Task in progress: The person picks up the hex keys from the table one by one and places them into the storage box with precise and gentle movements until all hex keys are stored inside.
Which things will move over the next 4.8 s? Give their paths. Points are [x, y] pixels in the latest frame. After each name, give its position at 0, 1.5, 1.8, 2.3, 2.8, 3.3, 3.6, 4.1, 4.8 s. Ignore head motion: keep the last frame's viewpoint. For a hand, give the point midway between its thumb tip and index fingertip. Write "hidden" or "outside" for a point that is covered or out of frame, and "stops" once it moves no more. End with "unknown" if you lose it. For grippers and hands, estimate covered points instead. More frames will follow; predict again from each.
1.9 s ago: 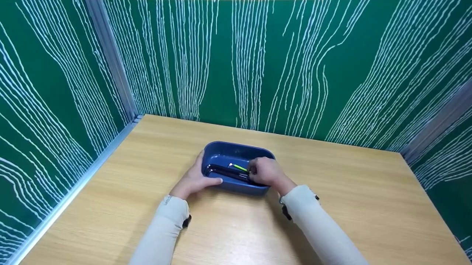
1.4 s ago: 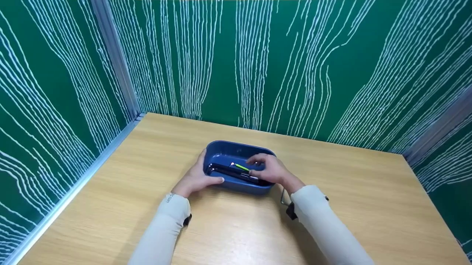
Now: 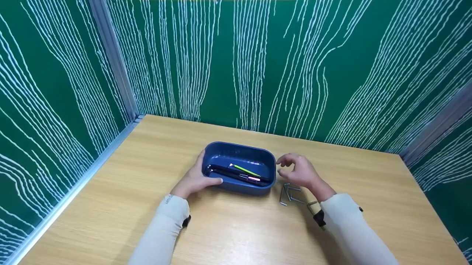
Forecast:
small silver hex key: [294, 189] [294, 189] [292, 188] [292, 187] [292, 186] [294, 179] [293, 174] [290, 170] [275, 160]
right hand: [287, 166] [302, 188] [303, 189] [303, 190] [305, 187] [306, 179] [306, 176] [303, 171] [288, 161]

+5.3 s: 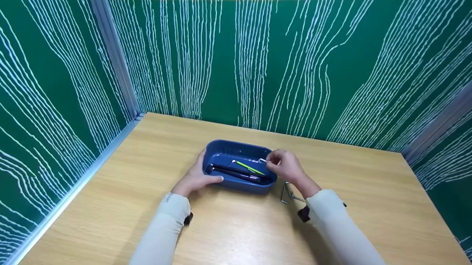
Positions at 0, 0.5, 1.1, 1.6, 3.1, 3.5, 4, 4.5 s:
small silver hex key: [264, 160] [252, 162] [246, 168] [246, 171] hidden hidden hidden hidden
right hand: [276, 161] [264, 163] [258, 166] stops

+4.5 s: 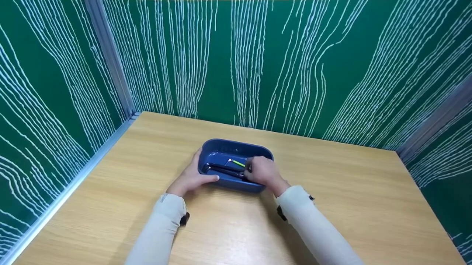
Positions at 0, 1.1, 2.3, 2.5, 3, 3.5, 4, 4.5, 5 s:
medium silver hex key: hidden [285, 191] [285, 191] [285, 191] [285, 191] [285, 190] [285, 190] [286, 190] [288, 181]
right hand: [255, 168] [266, 158] [292, 167] [293, 173] [292, 182] [291, 181] [292, 181] [294, 181] [299, 171]

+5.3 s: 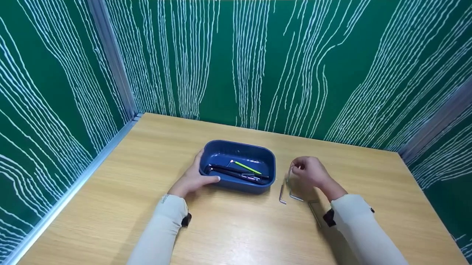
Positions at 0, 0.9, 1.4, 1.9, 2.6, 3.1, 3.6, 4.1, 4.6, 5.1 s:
medium silver hex key: [289, 174] [286, 162] [282, 161] [274, 161] [262, 164] [255, 166] [250, 167] [247, 168] stops
right hand: [301, 167] [300, 158] [296, 156] [290, 154] [277, 155] [269, 157] [261, 160] [257, 162] [258, 164] [259, 167]

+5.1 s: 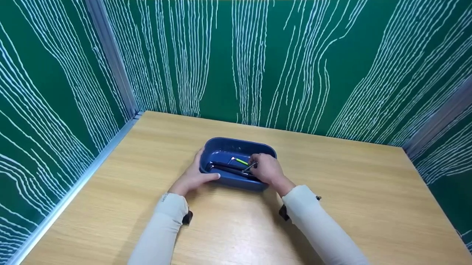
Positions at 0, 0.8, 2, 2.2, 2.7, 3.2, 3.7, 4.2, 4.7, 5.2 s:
long silver hex key: [315, 209] [315, 209] [315, 209] [315, 209] [315, 209] [315, 209] [316, 212] [316, 212] [317, 212] [304, 202]
right hand: [260, 164] [257, 164] [287, 162] [292, 166] [303, 176] [313, 186] [322, 199] [323, 199] [322, 198] [316, 191]

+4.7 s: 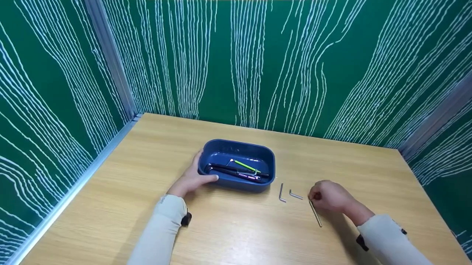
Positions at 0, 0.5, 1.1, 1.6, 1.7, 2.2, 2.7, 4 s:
long silver hex key: [315, 213] [302, 203] [292, 190] [286, 182] [283, 181] [276, 175] [267, 171] [246, 167]
right hand: [320, 199] [314, 192] [309, 181] [302, 175] [301, 174] [295, 168] [287, 165] [267, 162]

